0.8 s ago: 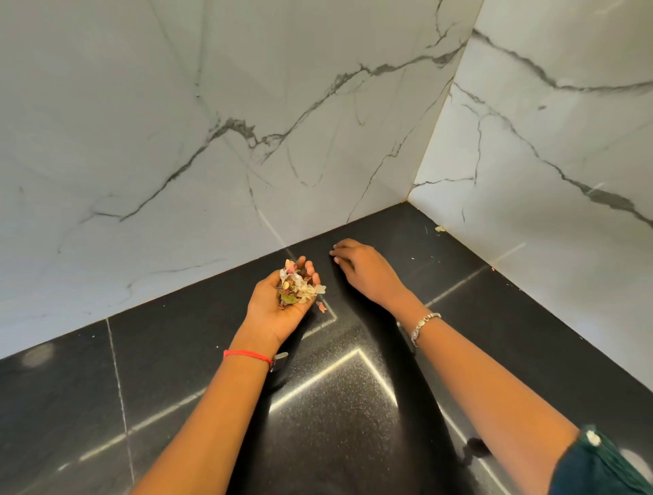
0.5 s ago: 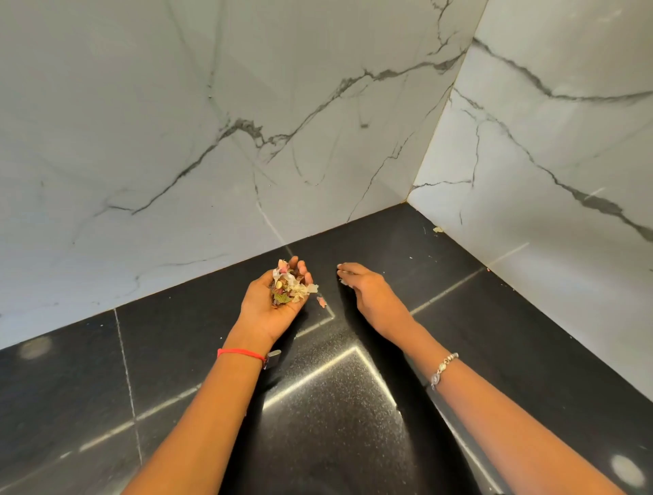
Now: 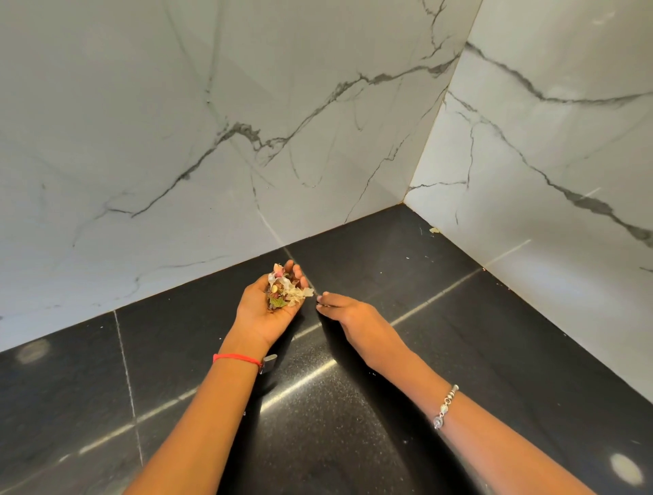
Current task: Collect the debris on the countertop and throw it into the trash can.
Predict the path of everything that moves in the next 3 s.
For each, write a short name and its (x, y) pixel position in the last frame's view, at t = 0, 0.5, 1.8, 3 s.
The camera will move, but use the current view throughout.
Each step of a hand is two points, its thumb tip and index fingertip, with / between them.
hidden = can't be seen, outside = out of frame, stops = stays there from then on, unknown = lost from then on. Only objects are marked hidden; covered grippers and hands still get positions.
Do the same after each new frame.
handful of vegetable peels and scraps: (286, 289) (314, 283) (340, 281) (350, 321)
small pink peel scrap: (319, 300) (390, 257) hidden hidden
left hand: (282, 270)/(296, 261) (311, 266)/(322, 258) (337, 265)/(352, 258) (345, 292)/(366, 283)
right hand: (342, 315)/(316, 294) (388, 256)/(386, 244) (433, 244)/(429, 231) (382, 257)/(376, 244)

